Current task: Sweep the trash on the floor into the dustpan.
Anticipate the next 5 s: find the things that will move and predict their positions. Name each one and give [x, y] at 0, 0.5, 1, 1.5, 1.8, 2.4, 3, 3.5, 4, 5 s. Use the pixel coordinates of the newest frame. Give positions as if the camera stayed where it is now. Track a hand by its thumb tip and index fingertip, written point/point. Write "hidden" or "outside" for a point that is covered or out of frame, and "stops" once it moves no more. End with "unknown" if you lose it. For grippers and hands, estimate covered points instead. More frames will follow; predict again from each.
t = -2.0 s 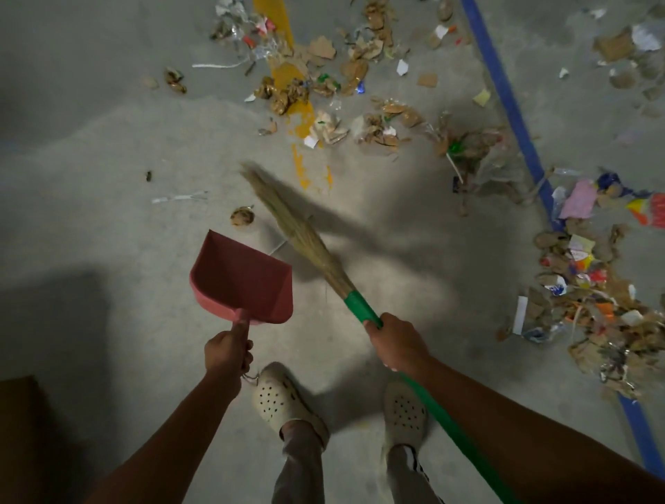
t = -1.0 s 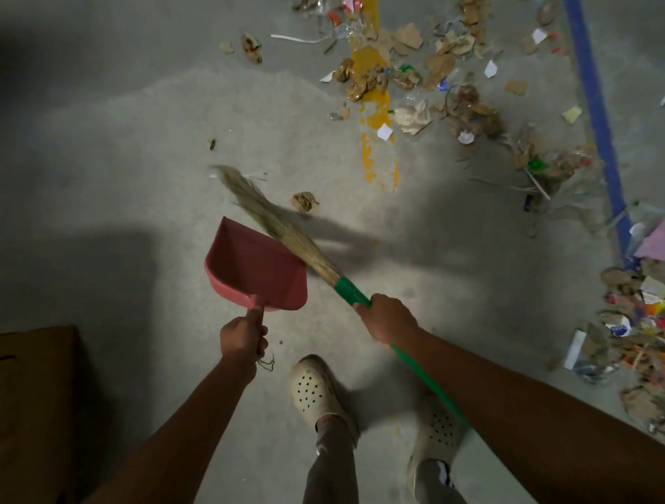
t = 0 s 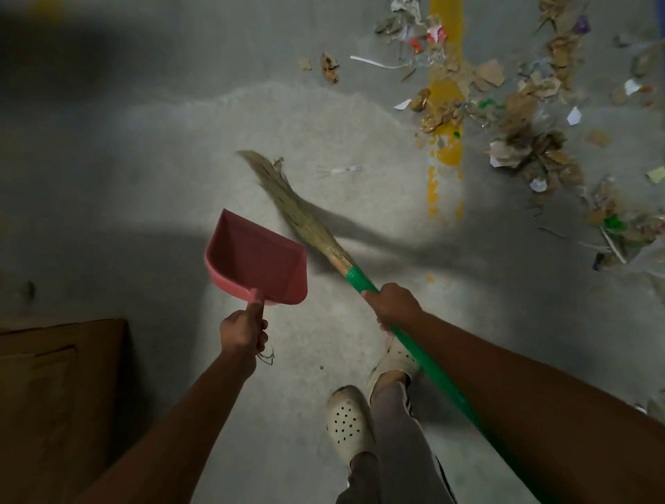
red plastic dustpan: [257, 261] [288, 222] [332, 151] [299, 136] [282, 106] [231, 53] [267, 35] [316, 23] outside [464, 16]
grass broom with green handle: [361, 283] [462, 235] [476, 197] [383, 179] [407, 167] [330, 86] [401, 91] [411, 74] [493, 79] [590, 146]
left hand: [262, 290]/[263, 319] [292, 250]/[293, 277] [332, 181]/[329, 209] [301, 163]/[301, 187] [282, 133]/[278, 155] [232, 81]/[228, 106] [267, 59]/[264, 80] [314, 45]/[308, 69] [365, 18]/[355, 38] [447, 33]/[426, 52]
right hand: [365, 290]/[377, 306] [459, 237]/[451, 262] [475, 205]/[468, 230] [388, 184]/[398, 204] [406, 167]/[404, 194] [328, 91]/[330, 115] [397, 90]/[388, 117] [411, 77]/[409, 98] [488, 78]/[474, 105] [591, 142]/[562, 163]

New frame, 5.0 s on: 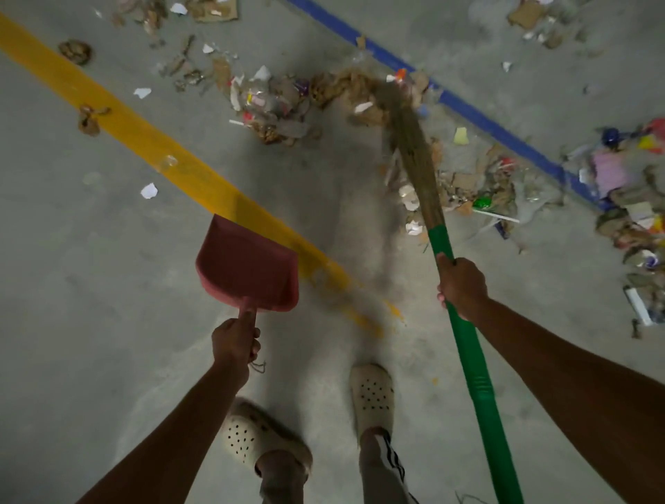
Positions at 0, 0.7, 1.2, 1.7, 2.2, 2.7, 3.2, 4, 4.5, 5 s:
red plastic dustpan: [247, 267] [331, 260] [384, 243] [394, 247] [376, 231] [312, 238] [264, 234] [12, 302] outside [89, 188]
grass broom with green handle: [443, 250] [480, 354] [572, 309] [516, 344] [550, 294] [456, 302] [444, 264] [197, 276] [183, 253] [302, 151]
left hand: [253, 298]/[255, 324] [327, 294]/[323, 319] [373, 279]/[368, 298] [378, 284]/[375, 300] [363, 271]/[361, 287] [303, 280]/[303, 294] [261, 277]/[261, 294] [31, 336]/[44, 366] [9, 328]/[30, 354] [101, 213]/[113, 242]
right hand: [442, 251]/[440, 278] [483, 362]/[490, 387] [570, 313]/[560, 333] [520, 353]/[523, 377] [549, 303]/[540, 324] [456, 307]/[466, 334] [441, 272]/[440, 300] [197, 293]/[222, 297] [182, 261]/[199, 272] [296, 155]/[303, 181]

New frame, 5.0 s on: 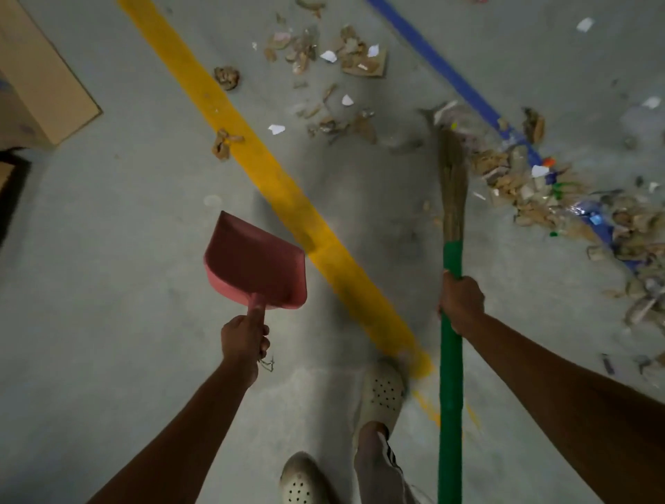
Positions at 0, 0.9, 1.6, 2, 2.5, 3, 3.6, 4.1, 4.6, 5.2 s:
red plastic dustpan: [256, 265] [342, 215] [273, 191] [171, 189] [131, 184] [158, 140] [247, 93] [256, 47] [157, 65] [99, 46]
grass broom with green handle: [453, 265] [531, 279] [454, 217] [295, 212] [299, 199] [298, 152] [398, 136] [402, 90] [248, 85] [252, 60]
flat square cardboard scrap: [366, 61] [366, 61] [366, 61] [366, 61] [366, 61] [366, 61] [368, 55] [449, 11] stops
left hand: [261, 294]/[263, 322] [338, 247]/[338, 264] [274, 223]/[276, 244] [174, 217]/[180, 239] [134, 207]/[140, 233] [157, 165]/[162, 191] [243, 113]/[244, 139] [255, 76]/[253, 94] [159, 87]/[162, 110] [99, 67]/[104, 90]
right hand: [447, 268]/[444, 293] [523, 282]/[522, 304] [449, 226]/[456, 248] [294, 225]/[308, 239] [294, 203]/[301, 229] [293, 159]/[300, 180] [394, 136]/[392, 162] [397, 96]/[395, 120] [248, 94]/[258, 105] [253, 64]/[238, 85]

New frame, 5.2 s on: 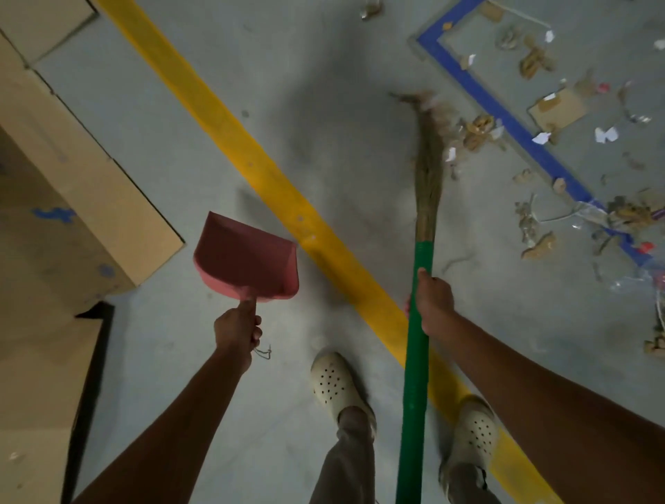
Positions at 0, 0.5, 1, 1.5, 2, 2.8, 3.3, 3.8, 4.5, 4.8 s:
red plastic dustpan: [246, 260] [279, 224] [369, 188] [480, 145] [438, 128] [348, 71] [301, 8] outside outside outside
grass broom with green handle: [423, 265] [415, 248] [507, 257] [629, 235] [563, 201] [511, 140] [407, 66] [399, 48] [505, 31] [504, 84]
left hand: [251, 288]/[257, 313] [282, 254]/[283, 280] [364, 220]/[362, 240] [458, 181]/[462, 193] [429, 158]/[425, 184] [339, 105]/[336, 121] [296, 43]/[294, 63] [298, 13]/[297, 35] outside outside
right hand: [424, 269]/[409, 295] [416, 256]/[408, 279] [507, 259]/[501, 278] [630, 240]/[606, 258] [566, 210]/[554, 233] [508, 144]/[490, 164] [408, 75]/[406, 96] [396, 49]/[397, 70] [500, 33]/[490, 56] [501, 86]/[498, 103]

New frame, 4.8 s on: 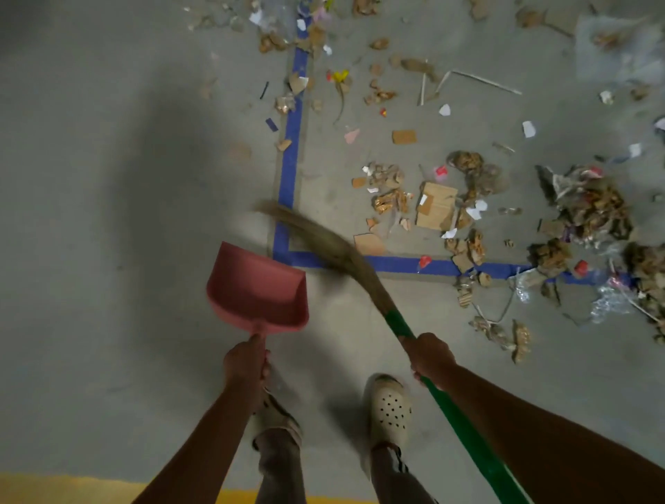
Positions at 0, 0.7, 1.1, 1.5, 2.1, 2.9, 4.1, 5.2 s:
red plastic dustpan: [258, 292] [257, 240] [272, 247] [327, 239] [271, 222] [98, 208] [218, 87] [131, 73]
grass broom with green handle: [400, 328] [413, 280] [431, 327] [496, 302] [415, 271] [229, 226] [324, 128] [277, 109]
flat square cardboard scrap: [436, 206] [436, 206] [436, 206] [510, 174] [496, 181] stops
left hand: [262, 322]/[267, 354] [256, 274]/[252, 296] [267, 281]/[261, 304] [322, 266]/[314, 294] [269, 255]/[266, 280] [105, 246]/[105, 263] [216, 112]/[212, 136] [130, 92]/[125, 112]
right hand: [401, 337]/[412, 353] [410, 289]/[410, 306] [430, 339]/[435, 357] [492, 306]/[489, 331] [409, 280]/[412, 308] [235, 233]/[243, 249] [323, 133]/[323, 156] [276, 114]/[267, 131]

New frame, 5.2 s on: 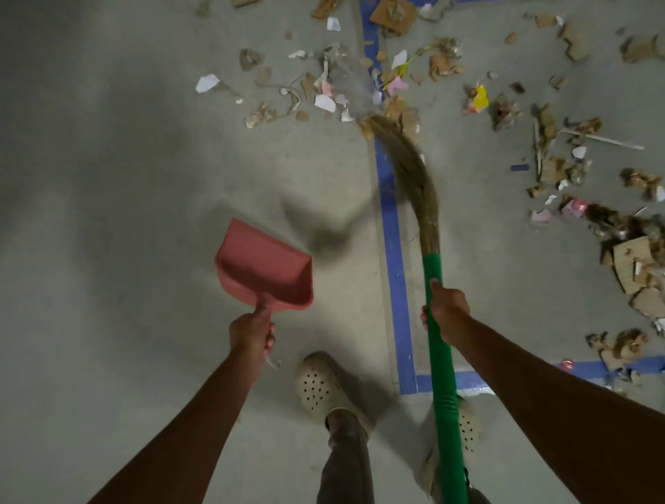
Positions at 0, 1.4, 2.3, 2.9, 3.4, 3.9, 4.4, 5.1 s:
red plastic dustpan: [265, 268] [269, 158] [311, 146] [254, 128] [166, 133] [167, 144] [183, 86] [267, 36]
grass broom with green handle: [433, 274] [444, 202] [428, 238] [414, 168] [275, 159] [300, 159] [307, 118] [415, 80]
left hand: [269, 293]/[271, 320] [270, 183]/[268, 211] [309, 168]/[301, 200] [255, 156]/[252, 185] [176, 161]/[175, 190] [174, 169]/[176, 195] [187, 113]/[186, 141] [266, 60]/[262, 87]
right hand: [433, 280]/[425, 303] [438, 201]/[428, 228] [424, 246]/[421, 271] [410, 175]/[402, 199] [271, 165]/[290, 179] [293, 162]/[296, 181] [297, 126]/[303, 147] [410, 80]/[409, 109]

